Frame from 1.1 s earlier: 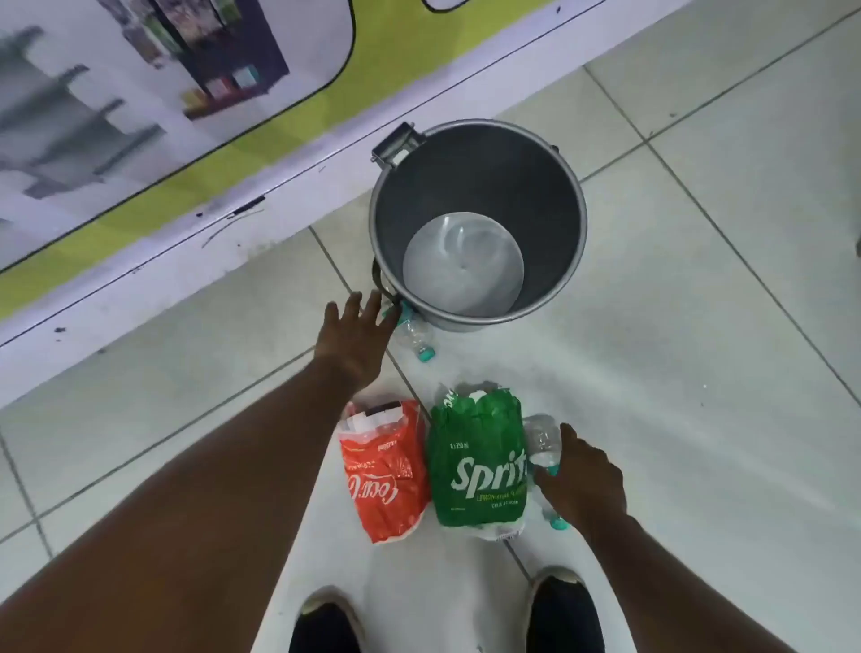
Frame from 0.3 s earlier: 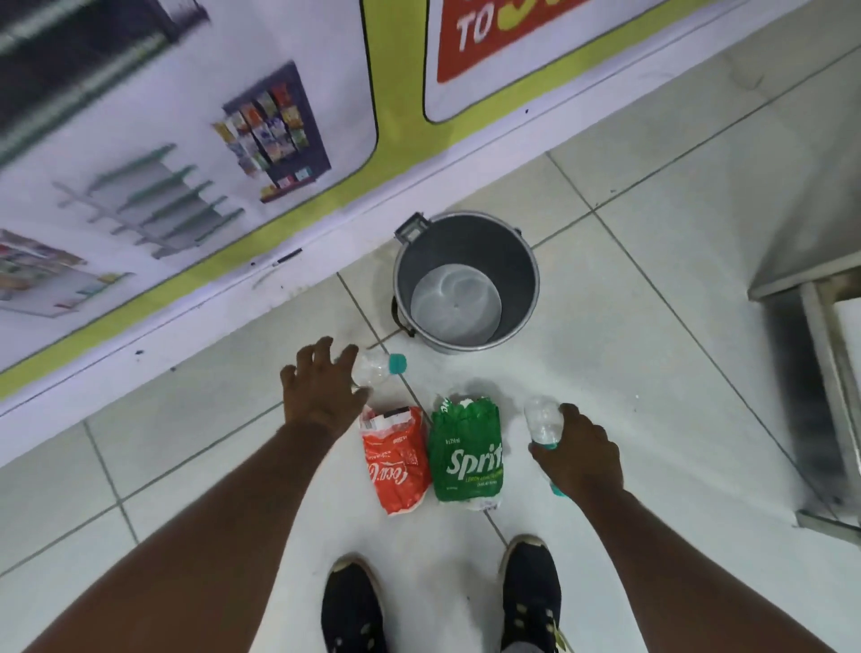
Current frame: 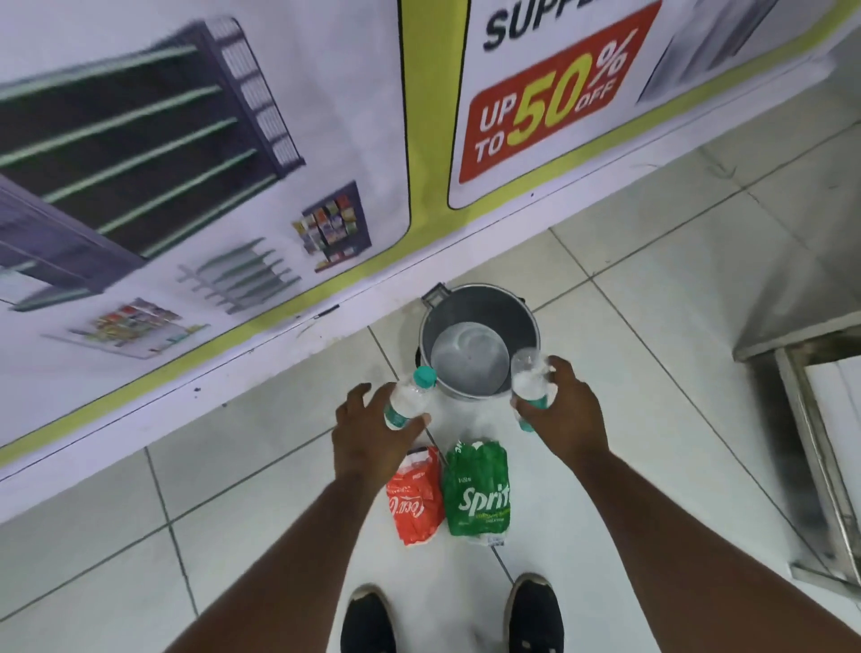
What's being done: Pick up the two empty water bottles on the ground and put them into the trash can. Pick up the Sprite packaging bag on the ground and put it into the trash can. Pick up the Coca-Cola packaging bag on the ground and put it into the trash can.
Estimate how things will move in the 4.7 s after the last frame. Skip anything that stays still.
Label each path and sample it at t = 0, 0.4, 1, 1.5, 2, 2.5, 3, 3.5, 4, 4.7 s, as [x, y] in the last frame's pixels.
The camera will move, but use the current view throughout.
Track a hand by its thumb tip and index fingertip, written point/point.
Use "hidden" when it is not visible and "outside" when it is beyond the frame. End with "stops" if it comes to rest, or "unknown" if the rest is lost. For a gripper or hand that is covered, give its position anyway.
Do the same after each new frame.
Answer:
clear water bottle with teal cap: [408, 399] [414, 353] [444, 327] [474, 340] [452, 343] stops
clear water bottle with teal cap: [530, 384] [491, 327] [467, 370] [467, 370] [467, 370] [467, 370] [467, 370] [467, 370] hidden hidden
green Sprite packaging bag: [476, 490] [476, 490] [476, 490] [476, 490] [476, 490] [476, 490] [485, 481] [490, 299] [477, 342] [477, 342]
left hand: [425, 415]/[390, 384] [428, 371]/[390, 342] [462, 351]/[424, 325] [466, 334]/[431, 309] [432, 407]/[404, 353] [421, 467]/[400, 419] [426, 458]/[402, 410] [420, 392]/[385, 339] [405, 393]/[369, 343] [383, 445]/[361, 409]
right hand: [511, 401]/[542, 365] [482, 367]/[521, 294] [517, 350]/[537, 283] [528, 357]/[545, 292] [474, 424]/[470, 378] [450, 494]/[502, 461] [484, 482]/[496, 465] [477, 307]/[517, 273] [472, 377]/[505, 314] [388, 486]/[431, 450]

